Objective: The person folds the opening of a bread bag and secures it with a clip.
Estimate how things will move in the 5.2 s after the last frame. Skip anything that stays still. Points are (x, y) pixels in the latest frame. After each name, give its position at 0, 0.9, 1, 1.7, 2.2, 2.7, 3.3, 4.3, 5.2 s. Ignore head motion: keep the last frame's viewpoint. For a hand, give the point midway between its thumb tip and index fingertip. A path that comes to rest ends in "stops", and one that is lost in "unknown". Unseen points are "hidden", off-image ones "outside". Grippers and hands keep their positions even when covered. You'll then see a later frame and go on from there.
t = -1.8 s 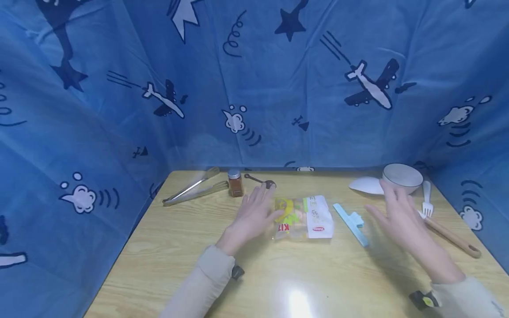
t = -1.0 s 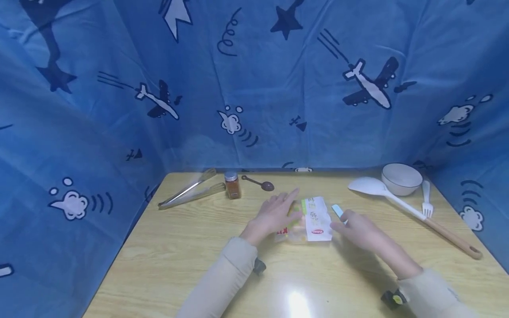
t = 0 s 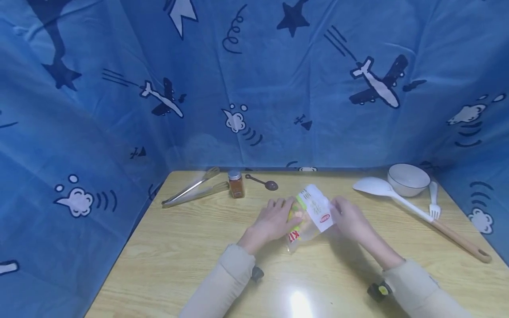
white and yellow plastic bread bag: (306, 217) (306, 208) (308, 209) (314, 212) (312, 209) (315, 211) (315, 212) (315, 210) (310, 216)
left hand: (296, 205) (295, 180) (300, 180) (307, 186) (305, 182) (308, 182) (306, 182) (310, 183) (309, 188)
right hand: (327, 207) (309, 185) (309, 186) (312, 180) (319, 186) (323, 184) (323, 187) (323, 187) (314, 191)

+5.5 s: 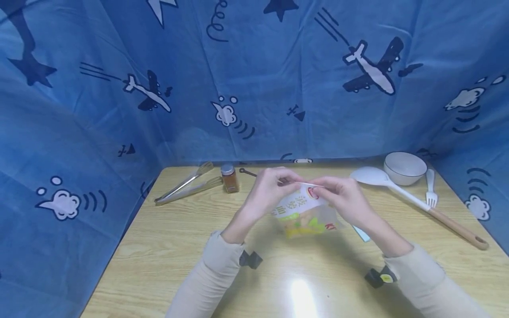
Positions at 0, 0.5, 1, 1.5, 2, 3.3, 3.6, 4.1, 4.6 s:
white and yellow plastic bread bag: (305, 213) (309, 209) (312, 206) (312, 204) (313, 204) (307, 210) (306, 213) (301, 211) (300, 212)
right hand: (307, 187) (313, 185) (318, 185) (318, 183) (318, 183) (314, 183) (313, 190) stops

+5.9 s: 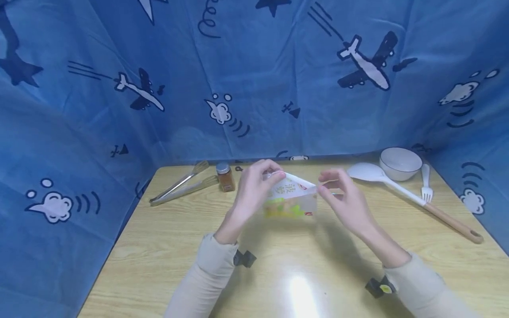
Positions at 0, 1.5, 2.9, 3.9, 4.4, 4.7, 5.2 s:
white and yellow plastic bread bag: (289, 198) (288, 204) (287, 206) (289, 208) stops
light blue bag clip: hidden (350, 216) (322, 191) (319, 201) (315, 203) (312, 201) (308, 196)
left hand: (282, 173) (284, 181) (285, 182) (291, 186) (288, 184) stops
right hand: (317, 181) (347, 203) (325, 186) (319, 194) (314, 195) (311, 193) (308, 186)

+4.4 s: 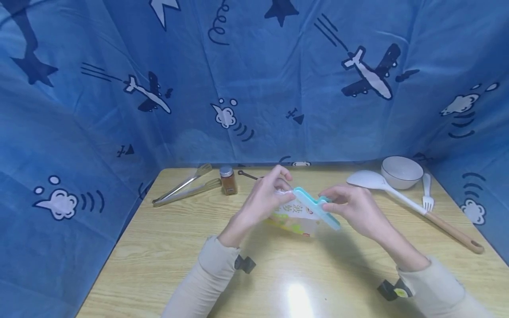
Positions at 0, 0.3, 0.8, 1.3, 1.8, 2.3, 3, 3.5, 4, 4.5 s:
white and yellow plastic bread bag: (293, 216) (292, 216) (293, 214) (297, 203) (298, 207) (299, 202) (301, 202) (302, 202) (302, 209) (301, 215)
light blue bag clip: (317, 208) (315, 206) (311, 200) (312, 187) (316, 184) (321, 179) (323, 176) (321, 177) (317, 186) (314, 193)
left hand: (291, 187) (291, 188) (291, 185) (287, 176) (292, 166) (287, 152) (282, 181) (282, 181) (284, 190) (284, 195)
right hand: (317, 199) (314, 198) (311, 191) (312, 188) (310, 198) (313, 196) (317, 189) (322, 188) (318, 197) (317, 203)

